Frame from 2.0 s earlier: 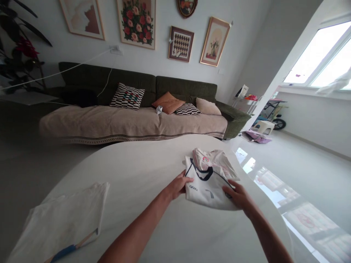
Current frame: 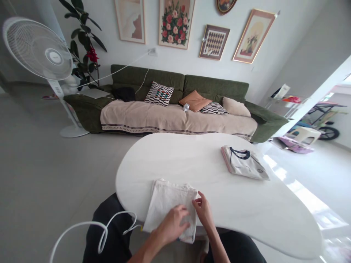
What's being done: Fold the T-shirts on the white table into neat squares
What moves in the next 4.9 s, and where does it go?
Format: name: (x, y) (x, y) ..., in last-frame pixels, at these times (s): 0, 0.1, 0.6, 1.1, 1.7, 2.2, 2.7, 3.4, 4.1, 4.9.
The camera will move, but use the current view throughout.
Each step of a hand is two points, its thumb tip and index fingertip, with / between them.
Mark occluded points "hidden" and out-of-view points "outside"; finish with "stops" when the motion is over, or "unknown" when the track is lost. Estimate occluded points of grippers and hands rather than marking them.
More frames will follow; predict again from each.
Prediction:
white T-shirt with blue cartoon print: (172, 208) (174, 210) (175, 212) (213, 125) (193, 175) (190, 189) (192, 190) (191, 187) (192, 185) (189, 179)
left hand: (187, 225)/(191, 215) (173, 202)/(177, 192) (160, 193)/(167, 193) (168, 124)/(168, 120) (162, 189)/(168, 185) (170, 211)/(170, 205) (180, 186)/(179, 175) (179, 185)/(179, 175) unknown
right hand: (194, 200)/(196, 192) (195, 198)/(196, 190) (202, 233)/(201, 232) (263, 145)/(260, 143) (228, 204)/(224, 203) (228, 210)/(225, 210) (206, 177)/(202, 173) (198, 175)/(202, 168) (198, 174)/(202, 166) (196, 165)/(199, 159)

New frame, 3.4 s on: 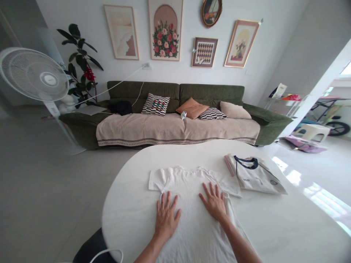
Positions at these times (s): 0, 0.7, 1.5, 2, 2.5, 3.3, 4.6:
white T-shirt with blue cartoon print: (193, 212) (194, 209) (190, 200) (193, 198) (191, 199) (191, 199) (188, 198)
right hand: (200, 195)/(204, 184) (200, 193)/(204, 182) (197, 181)/(200, 173) (206, 230)/(210, 212) (209, 235)/(212, 217) (234, 221)/(234, 219) (194, 166)/(199, 161)

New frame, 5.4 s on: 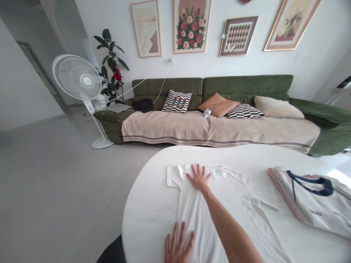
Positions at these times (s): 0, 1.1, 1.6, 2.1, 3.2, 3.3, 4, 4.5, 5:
white T-shirt with blue cartoon print: (225, 212) (226, 231) (225, 224) (219, 225) (233, 230) (233, 230) (235, 232) (236, 235) (233, 229)
left hand: (195, 257)/(193, 233) (189, 253)/(184, 231) (175, 180)/(172, 179) (171, 170)/(171, 171) (206, 173)/(204, 170) (205, 172)/(203, 169) (211, 191)/(207, 180) (215, 200)/(212, 188) (214, 198)/(212, 186)
right hand: (188, 174)/(193, 167) outside outside outside outside outside outside/(206, 262) (277, 204)/(279, 206) (266, 184)/(265, 188)

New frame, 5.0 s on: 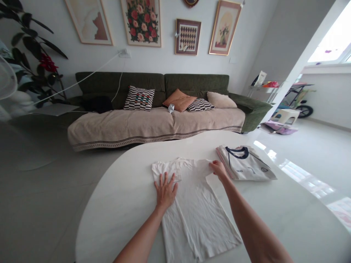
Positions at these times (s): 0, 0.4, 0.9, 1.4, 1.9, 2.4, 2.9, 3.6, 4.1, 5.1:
white T-shirt with blue cartoon print: (192, 205) (180, 209) (183, 211) (182, 210) (179, 209) (179, 205) (179, 209) (179, 217) (181, 222) (185, 236)
left hand: (176, 185)/(174, 175) (168, 182)/(169, 175) (168, 174)/(167, 178) (166, 172)/(165, 174) (164, 171)/(163, 165) outside/(193, 236) outside/(183, 258) outside outside outside
right hand: (212, 161)/(212, 164) (171, 175)/(167, 171) (224, 229)/(224, 228) (217, 255)/(213, 256) (200, 239)/(194, 218) (200, 249)/(195, 222) outside/(204, 247) outside/(207, 250) outside/(210, 262) (221, 249)/(216, 248)

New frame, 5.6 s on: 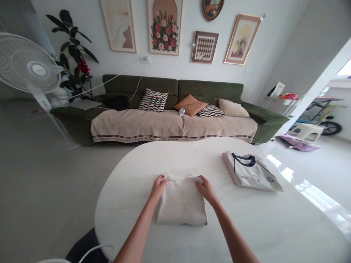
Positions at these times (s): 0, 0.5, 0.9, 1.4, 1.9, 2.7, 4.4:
white T-shirt with blue cartoon print: (182, 199) (181, 195) (180, 197) (179, 211) (184, 178) (186, 205) (259, 169)
left hand: (167, 180)/(168, 179) (168, 177)/(167, 169) (179, 187)/(173, 175) (161, 191)/(160, 184) (164, 180)/(164, 175) (168, 211)/(173, 205) (247, 167)/(238, 161)
right hand: (197, 183)/(195, 182) (191, 180)/(190, 171) (183, 186)/(185, 176) (198, 194)/(197, 184) (208, 179)/(206, 175) (165, 217)/(163, 208) (279, 172)/(281, 167)

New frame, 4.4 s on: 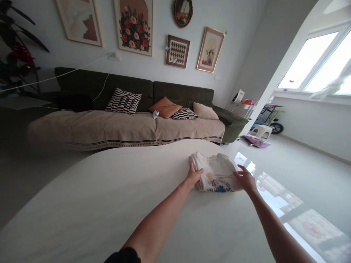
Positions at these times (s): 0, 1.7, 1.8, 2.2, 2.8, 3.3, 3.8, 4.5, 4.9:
light grey T-shirt: hidden (145, 238) (128, 251) (86, 245) (68, 239) hidden outside (145, 225) (140, 243)
stack of T-shirts with a pink one on top: hidden (40, 253) outside outside outside stops
left hand: (204, 173)/(198, 167) (67, 261)/(72, 251) outside/(56, 261) outside outside outside/(3, 213) (86, 261)/(81, 262) (58, 252)/(78, 234) outside
right hand: (234, 175)/(236, 170) (162, 190)/(165, 181) (163, 210)/(169, 200) (95, 233)/(105, 212) outside/(91, 260) unknown

